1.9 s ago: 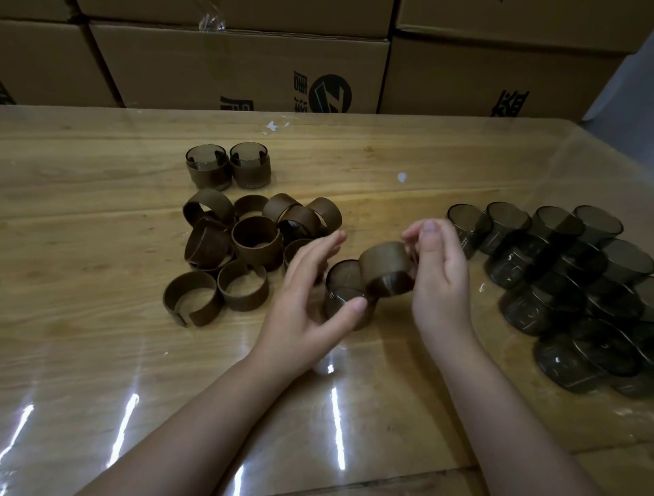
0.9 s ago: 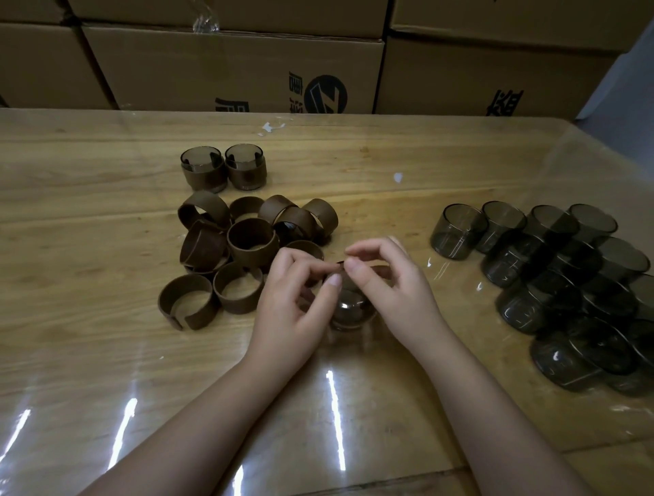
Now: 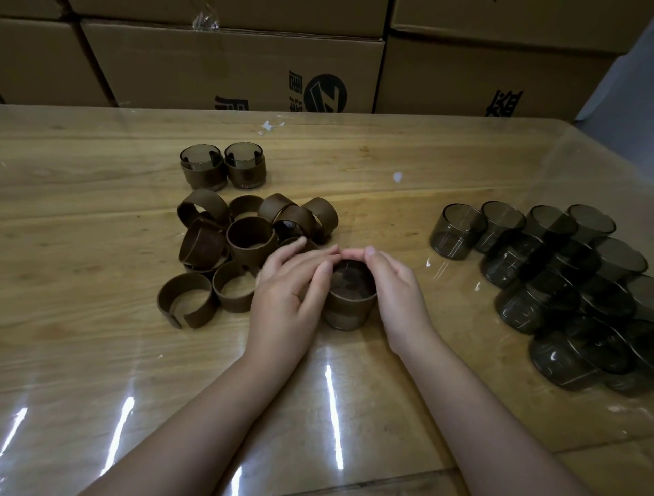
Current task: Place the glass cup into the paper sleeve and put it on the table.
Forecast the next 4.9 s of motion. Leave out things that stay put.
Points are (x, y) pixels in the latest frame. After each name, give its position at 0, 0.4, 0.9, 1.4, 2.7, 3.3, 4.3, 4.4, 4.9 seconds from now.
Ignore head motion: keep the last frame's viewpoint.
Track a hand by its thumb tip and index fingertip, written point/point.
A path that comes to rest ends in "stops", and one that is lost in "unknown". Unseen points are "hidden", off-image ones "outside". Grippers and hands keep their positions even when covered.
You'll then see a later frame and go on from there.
smoky glass cup: (348, 295) (348, 294) (348, 292) (348, 293) (337, 269) (335, 268) (329, 257) stops
brown paper sleeve: (348, 304) (348, 306) (348, 302) (348, 303) (337, 275) (335, 266) (330, 258) stops
left hand: (326, 262)/(341, 249) (327, 266)/(337, 247) (362, 305)/(338, 254) (361, 310)/(335, 247) (334, 278)/(326, 227) (331, 267)/(322, 237) (338, 279)/(331, 242) (338, 279)/(333, 245) (342, 278)/(332, 248)
right hand: (366, 246)/(334, 252) (364, 252)/(336, 251) (359, 290)/(354, 253) (367, 297)/(352, 264) (349, 268)/(350, 225) (341, 273)/(339, 236) (344, 266)/(349, 230) (348, 264)/(344, 229) (343, 265)/(330, 243)

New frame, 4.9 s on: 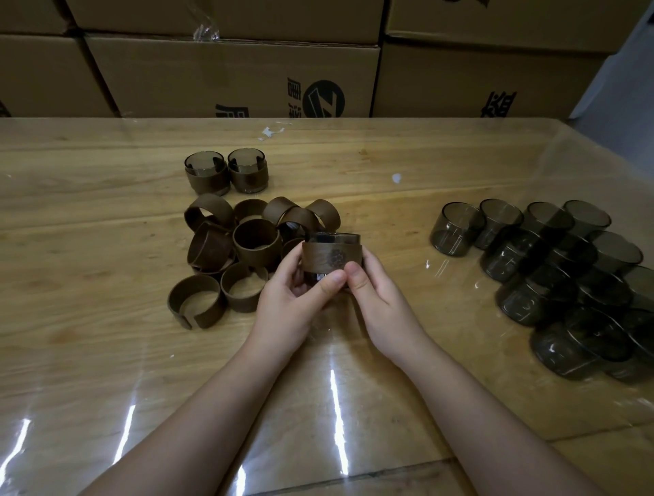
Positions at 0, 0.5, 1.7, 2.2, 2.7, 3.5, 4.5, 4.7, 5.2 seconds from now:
smoky glass cup: (332, 259) (341, 246) (304, 167) (284, 157) (280, 163) (285, 168) stops
brown paper sleeve: (332, 257) (341, 244) (304, 173) (284, 163) (280, 171) (285, 175) stops
smoky glass cup: (456, 229) (456, 229) (456, 229) (456, 229) (456, 229) (456, 229) (456, 229) (456, 224) (352, 214)
left hand: (347, 275)/(336, 247) (335, 271)/(322, 240) (328, 268)/(341, 277) (327, 259)/(341, 268) (329, 261)/(345, 269) (327, 263)/(343, 274) (326, 269)/(340, 284) (327, 266)/(340, 280) (314, 246)/(302, 225)
right hand: (347, 262)/(333, 242) (357, 250)/(346, 237) (312, 181)/(326, 142) (287, 170)/(298, 142) (287, 182)/(297, 153) (324, 187)/(324, 178) (439, 241)/(461, 221) (444, 239)/(460, 227) (363, 238)/(371, 231)

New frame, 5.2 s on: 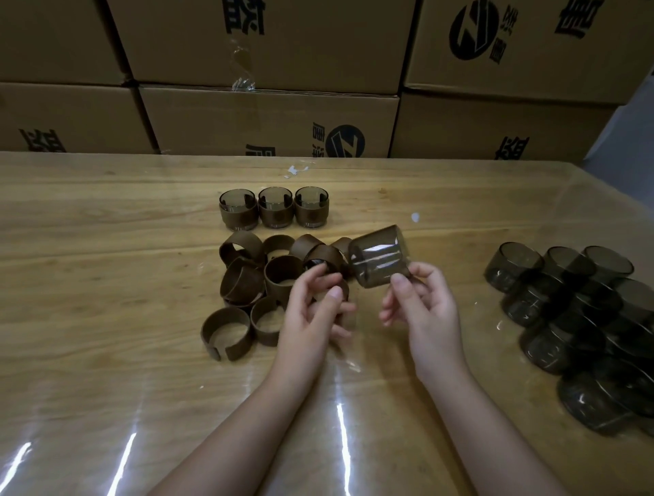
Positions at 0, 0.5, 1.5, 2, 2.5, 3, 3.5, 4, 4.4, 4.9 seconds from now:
smoky glass cup: (379, 257) (349, 277) (361, 278) (353, 278) (338, 265) (365, 286) (333, 265) (374, 290) (378, 291) (395, 272)
left hand: (342, 286)/(330, 264) (345, 290)/(341, 287) (356, 304)/(332, 273) (346, 295)/(326, 260) (341, 290)/(308, 254) (359, 302)/(332, 260) (342, 288)/(304, 255) (388, 316)/(342, 263) (376, 321)/(338, 256) (392, 335)/(356, 265)
right hand: (389, 279)/(397, 273) (391, 276)/(377, 255) (398, 275)/(379, 250) (392, 276)/(367, 248) (398, 275)/(361, 251) (395, 275)/(373, 243) (398, 275)/(355, 255) (403, 274)/(379, 242) (385, 280)/(373, 248) (398, 275)/(408, 243)

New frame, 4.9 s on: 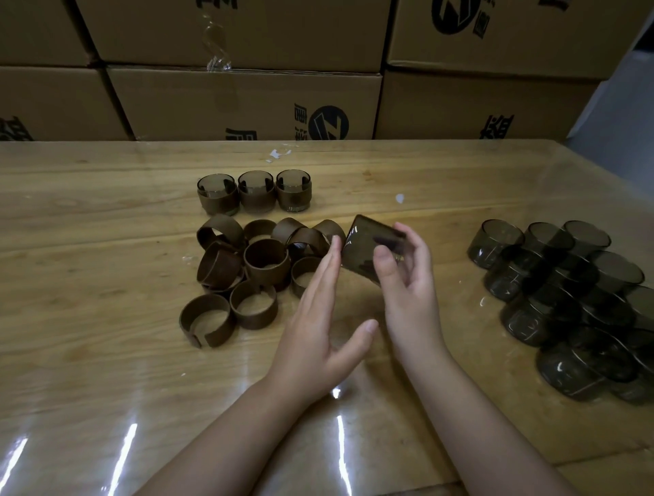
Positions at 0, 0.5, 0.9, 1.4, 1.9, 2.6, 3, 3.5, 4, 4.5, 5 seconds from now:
smoky glass cup: (373, 250) (352, 269) (353, 266) (349, 269) (316, 294) (327, 303) (344, 309) (336, 298) (342, 310) (360, 318) (312, 277)
brown paper sleeve: (308, 276) (308, 276) (308, 276) (308, 276) (308, 276) (308, 276) (308, 276) (308, 276) (308, 276) (308, 276) (331, 264)
left hand: (372, 313)/(336, 245) (352, 300)/(319, 243) (357, 303)/(328, 245) (332, 287)/(312, 241) (302, 275)/(314, 259) (311, 265)/(343, 277) (348, 302)/(344, 266) (333, 285)/(342, 265) (319, 274)/(341, 333) (358, 311)/(348, 298) (288, 266)/(333, 272)
right hand: (377, 253)/(387, 222) (359, 268)/(358, 242) (341, 267)/(359, 243) (361, 265)/(356, 248) (309, 297)/(317, 259) (307, 307)/(313, 274) (353, 273)/(331, 260) (344, 273)/(331, 260) (333, 291)/(321, 288) (376, 259)/(359, 274) (327, 297)/(316, 282)

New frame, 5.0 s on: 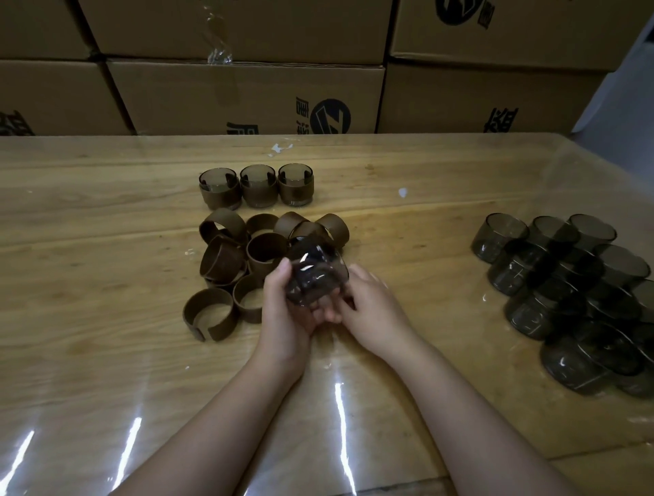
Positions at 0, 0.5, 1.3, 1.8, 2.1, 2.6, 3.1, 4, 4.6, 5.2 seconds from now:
smoky glass cup: (316, 271) (324, 271) (340, 289) (336, 278) (350, 286) (340, 287) (345, 284) stops
brown paper sleeve: (334, 257) (353, 247) (398, 242) (381, 266) (365, 272) (342, 285) (337, 286) stops
left hand: (291, 260)/(337, 265) (343, 290)/(312, 241) (356, 289)/(326, 249) (343, 279)/(325, 253) (349, 284)/(347, 256) (351, 280)/(347, 253) (356, 286)/(345, 255) (361, 291)/(349, 258) stops
right hand: (330, 291)/(319, 276) (355, 270)/(346, 263) (384, 259)/(391, 243) (380, 247)/(383, 237) (376, 247)/(367, 237) (352, 259)/(335, 249) (372, 252)/(339, 248) (383, 257)/(350, 255) (381, 256)/(350, 253) (372, 263)/(346, 261)

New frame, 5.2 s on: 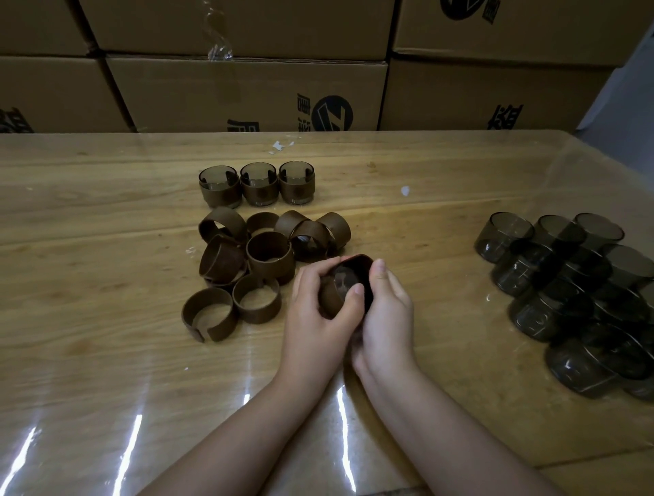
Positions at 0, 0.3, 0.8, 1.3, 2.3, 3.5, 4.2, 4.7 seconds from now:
smoky glass cup: (346, 286) (349, 274) (339, 269) (344, 271) (358, 301) (334, 312) (349, 265) (342, 253)
brown paper sleeve: (337, 291) (335, 279) (339, 281) (344, 283) (358, 302) (334, 310) (349, 263) (342, 252)
left hand: (365, 290)/(351, 256) (359, 275)/(328, 254) (311, 251)/(345, 250) (310, 255)/(351, 253) (342, 280)/(367, 276) (305, 254)/(317, 290) (321, 264)/(320, 246) (333, 274)/(321, 246)
right hand: (374, 263)/(347, 261) (381, 251)/(352, 248) (361, 241)/(329, 251) (364, 253)/(352, 234) (390, 239)/(367, 244) (345, 253)/(330, 260) (357, 277)/(364, 243) (352, 267)/(369, 231)

